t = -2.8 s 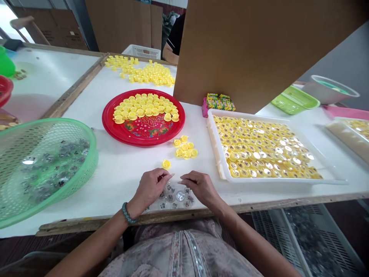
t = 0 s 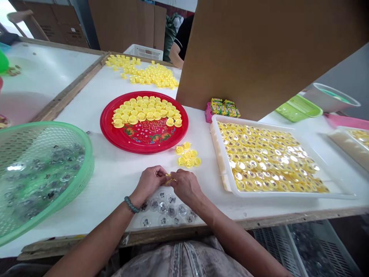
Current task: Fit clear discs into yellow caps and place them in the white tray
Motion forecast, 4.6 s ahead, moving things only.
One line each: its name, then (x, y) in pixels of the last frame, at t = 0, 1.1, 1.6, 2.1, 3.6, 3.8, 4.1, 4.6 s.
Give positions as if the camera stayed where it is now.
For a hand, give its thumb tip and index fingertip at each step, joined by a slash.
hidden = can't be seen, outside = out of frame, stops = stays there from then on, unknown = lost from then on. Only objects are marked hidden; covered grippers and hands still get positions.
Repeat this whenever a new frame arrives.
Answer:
yellow plastic cap: (168, 179) (192, 182) (337, 179) hidden hidden hidden hidden hidden
clear printed disc: (169, 177) (192, 182) (337, 178) hidden hidden hidden hidden hidden
clear printed disc: hidden hidden hidden hidden (191, 176) (189, 189) (193, 189) (200, 185)
right hand: (174, 181)/(173, 182) (188, 188)/(194, 184) (337, 176)/(338, 178) (332, 167)/(333, 165) unknown

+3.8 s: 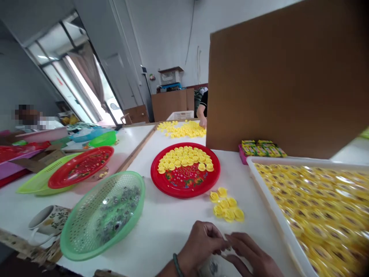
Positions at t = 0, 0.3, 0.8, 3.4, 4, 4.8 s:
yellow plastic cap: (219, 210) (219, 210) (213, 210) outside hidden hidden
clear printed disc: (226, 248) (234, 252) (243, 248) outside hidden hidden
left hand: (229, 243)/(223, 242) (220, 234)/(219, 231) (211, 214)/(218, 211) (249, 239)/(239, 221) (232, 255)/(233, 248) (221, 257)/(229, 255)
right hand: (229, 254)/(222, 241) (232, 256)/(227, 242) (241, 254)/(237, 239) outside outside (237, 273)/(234, 264)

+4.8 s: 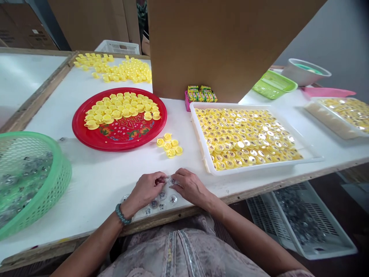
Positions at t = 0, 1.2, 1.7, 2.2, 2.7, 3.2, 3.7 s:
clear printed disc: (172, 182) (173, 173) (173, 173) (173, 175) (175, 173) (176, 172) (182, 167)
left hand: (164, 183)/(170, 179) (173, 175)/(172, 172) (172, 171)/(170, 170) (175, 174)/(171, 163) (174, 172)/(171, 164) (175, 172)/(171, 164) (176, 156)/(175, 150)
right hand: (175, 187)/(173, 183) (175, 175)/(175, 172) (175, 172)/(175, 173) (173, 180)/(173, 174) (176, 177)/(177, 174) (181, 173)/(180, 166) (180, 172)/(180, 166)

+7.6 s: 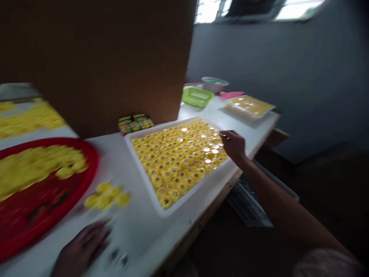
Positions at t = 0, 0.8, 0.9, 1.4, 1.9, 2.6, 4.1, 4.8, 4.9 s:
clear printed disc: hidden hidden hidden (107, 249) (104, 251) (109, 251) (118, 240) (108, 248) (106, 248)
right hand: (221, 139)/(218, 135) (124, 272)/outside (123, 265)/(119, 271) (108, 249)/(112, 246) (105, 256)/(106, 259) (118, 249)/(116, 254) (116, 250)/(117, 236) (109, 251)/(119, 244) (110, 249)/(117, 243)

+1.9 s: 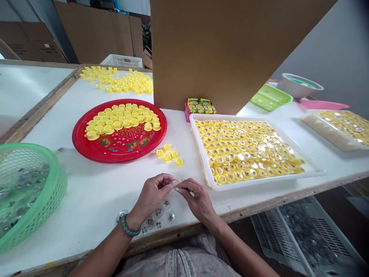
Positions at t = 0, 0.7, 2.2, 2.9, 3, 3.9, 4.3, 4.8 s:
yellow plastic cap: (179, 162) (179, 162) (179, 162) (179, 162) (179, 162) (180, 161) (177, 177) (179, 177)
clear printed disc: (177, 185) (179, 187) (185, 184) (182, 185) (181, 184) (189, 180) (184, 179) (178, 175)
left hand: (177, 184)/(176, 182) (180, 188)/(181, 185) (185, 183)/(181, 173) (180, 183)/(174, 171) (180, 183)/(175, 173) (182, 165)/(184, 161) (174, 179)/(181, 171) (174, 175)/(178, 168)
right hand: (178, 188)/(176, 191) (184, 189)/(182, 192) (181, 190)/(182, 182) (185, 186)/(186, 187) (185, 185)/(186, 186) (187, 184)/(188, 178) (187, 184)/(181, 177) (183, 178)/(175, 176)

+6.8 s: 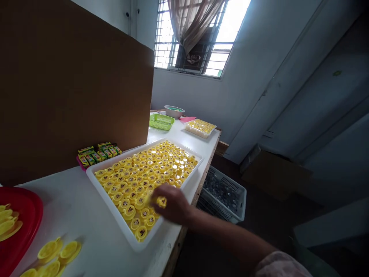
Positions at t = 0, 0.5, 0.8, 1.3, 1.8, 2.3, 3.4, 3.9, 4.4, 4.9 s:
yellow plastic cap: (161, 202) (192, 159) (194, 159) hidden hidden hidden hidden hidden hidden hidden
clear printed disc: (161, 202) (192, 159) (194, 159) hidden hidden hidden hidden hidden hidden hidden
right hand: (155, 203)/(155, 200) (195, 158)/(197, 157) (194, 156)/(196, 156) outside outside outside outside outside outside outside

